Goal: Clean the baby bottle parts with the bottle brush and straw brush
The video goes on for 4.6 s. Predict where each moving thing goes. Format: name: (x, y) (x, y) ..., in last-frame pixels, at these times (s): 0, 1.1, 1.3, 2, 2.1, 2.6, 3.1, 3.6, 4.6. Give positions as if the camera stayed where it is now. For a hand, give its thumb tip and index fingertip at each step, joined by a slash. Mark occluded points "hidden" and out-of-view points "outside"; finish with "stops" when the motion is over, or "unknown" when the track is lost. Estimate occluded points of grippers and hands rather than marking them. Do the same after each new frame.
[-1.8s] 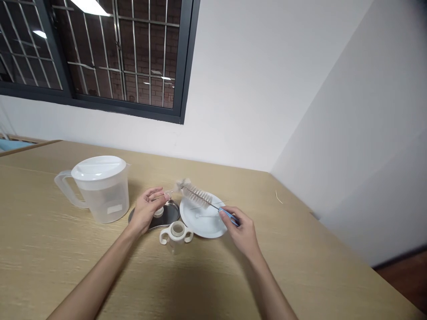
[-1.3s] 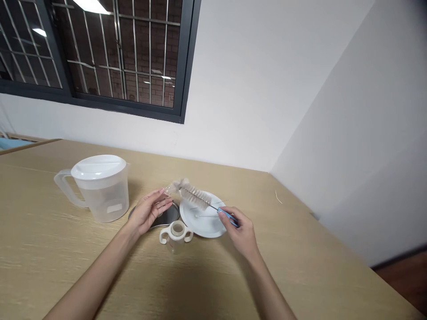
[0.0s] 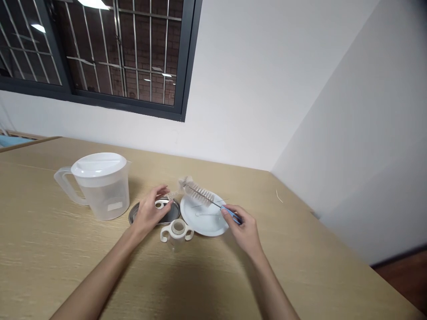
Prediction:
left hand: (172, 203)/(167, 187) (170, 204)/(173, 201) (169, 204)/(173, 201) (169, 204)/(173, 201) (168, 204)/(172, 200) (168, 203)/(166, 195) (170, 200)/(160, 189) (165, 192)/(160, 185) (163, 191)/(162, 191)

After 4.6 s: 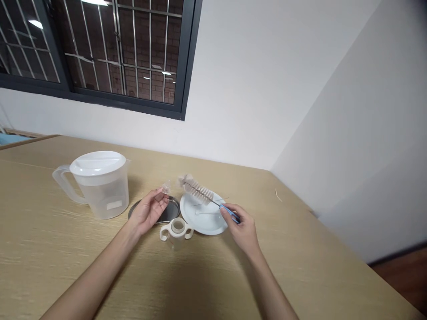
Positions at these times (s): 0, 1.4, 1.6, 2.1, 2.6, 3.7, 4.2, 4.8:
bottle brush with blue handle: (211, 200) (207, 204) (211, 201) (207, 205) (206, 204) (217, 197) (218, 197) (247, 205)
clear silicone bottle nipple: (165, 188) (170, 196) (170, 197) (170, 197) (171, 196) (153, 199) (158, 208) (161, 215)
left hand: (163, 190)/(162, 190) (172, 202)/(162, 182) (173, 202)/(162, 182) (173, 201)/(160, 182) (174, 203)/(162, 182) (157, 203)/(157, 186) (163, 212)/(167, 202) (165, 198)/(158, 207)
right hand: (222, 210)/(221, 207) (221, 212)/(219, 210) (222, 210)/(221, 209) (221, 213)/(219, 211) (221, 213)/(218, 211) (227, 207)/(226, 206) (230, 207)/(228, 205) (252, 209)/(252, 215)

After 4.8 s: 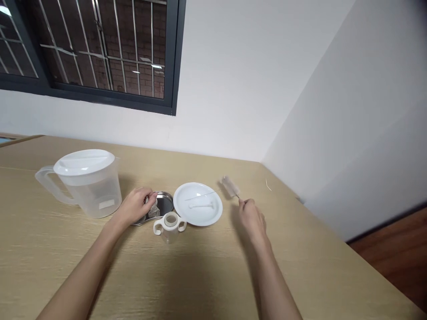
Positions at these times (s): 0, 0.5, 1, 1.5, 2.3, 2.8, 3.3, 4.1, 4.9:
bottle brush with blue handle: (238, 196) (227, 217) stops
thin wire straw brush: (199, 196) (199, 196) (199, 196) (199, 197) (243, 176) (261, 175) (259, 185) (189, 169) (170, 169)
clear bottle straw with round connector: (202, 206) (202, 206) (202, 206) (202, 206) (202, 206) (204, 204) (200, 186) (160, 192) (162, 193)
left hand: (157, 194)/(151, 203) (156, 194)/(153, 201) (157, 195)/(151, 203) (156, 195)/(151, 203) (210, 204)/(207, 195) (215, 210)/(214, 203) (208, 186)/(204, 180) (161, 193)/(159, 184) (161, 196)/(159, 186)
right hand: (242, 200)/(243, 204) (228, 218)/(236, 226) (227, 190)/(222, 188) (221, 193)/(219, 195) (252, 184)/(248, 187) (264, 187)/(262, 191) (266, 189)/(263, 192) (218, 161)/(216, 164) (198, 159)/(196, 162)

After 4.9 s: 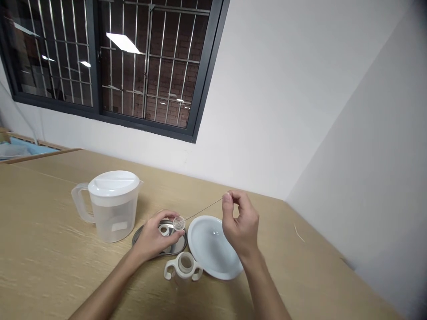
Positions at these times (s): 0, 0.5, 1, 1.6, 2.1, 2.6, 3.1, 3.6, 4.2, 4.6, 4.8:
thin wire straw brush: (204, 210) (194, 209) (182, 208) (180, 210) (178, 210) (177, 211) (181, 209) (184, 209) (193, 204) (187, 206) (184, 207)
right hand: (226, 197)/(225, 201) (210, 197)/(207, 202) (190, 191)/(185, 195) (187, 196)/(182, 201) (182, 202)/(178, 206) (183, 206)/(180, 210) (190, 200)/(187, 204) (196, 194)/(192, 197) (209, 188)/(205, 193) (199, 191)/(195, 195) (193, 193)/(189, 197)

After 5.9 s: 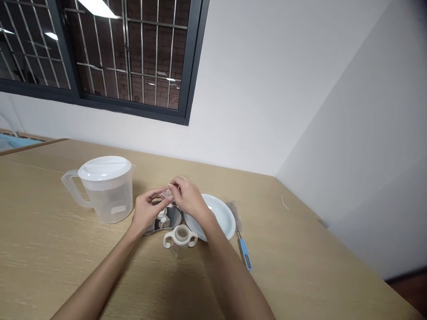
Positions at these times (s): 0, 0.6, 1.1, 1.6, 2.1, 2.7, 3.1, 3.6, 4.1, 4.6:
thin wire straw brush: (168, 189) (174, 187) (178, 185) (180, 183) (177, 184) (169, 188) (166, 188) (175, 186) (179, 185) (179, 184)
right hand: (172, 186)/(170, 189) (182, 175)/(179, 179) (189, 171)/(186, 176) (194, 168)/(191, 173) (188, 169)/(184, 173) (174, 179)/(172, 183) (171, 184)/(169, 188) (184, 174)/(181, 178) (191, 170)/(186, 176) (190, 169)/(187, 175)

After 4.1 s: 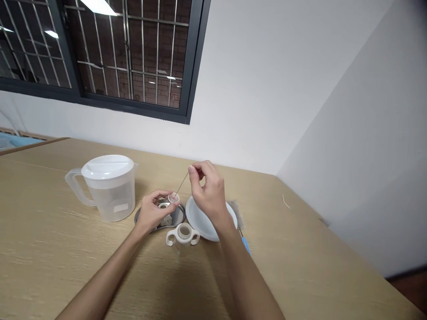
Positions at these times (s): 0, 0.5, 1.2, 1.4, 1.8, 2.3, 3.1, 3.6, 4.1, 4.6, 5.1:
thin wire straw brush: (182, 183) (183, 183) (176, 188) (176, 188) (175, 187) (172, 187) (184, 184) (181, 187) stops
left hand: (177, 203)/(174, 194) (178, 203)/(174, 194) (178, 204)/(174, 194) (177, 202)/(172, 193) (176, 200)/(170, 190) (173, 197)/(168, 188) (176, 203)/(172, 194) stops
right hand: (194, 169)/(190, 175) (193, 168)/(190, 173) (182, 174)/(178, 179) (181, 176)/(178, 180) (178, 179)/(176, 183) (176, 182)/(174, 186) (194, 170)/(190, 176) (191, 170)/(187, 176) (191, 168)/(187, 174) (189, 169)/(186, 174) (186, 171)/(183, 175)

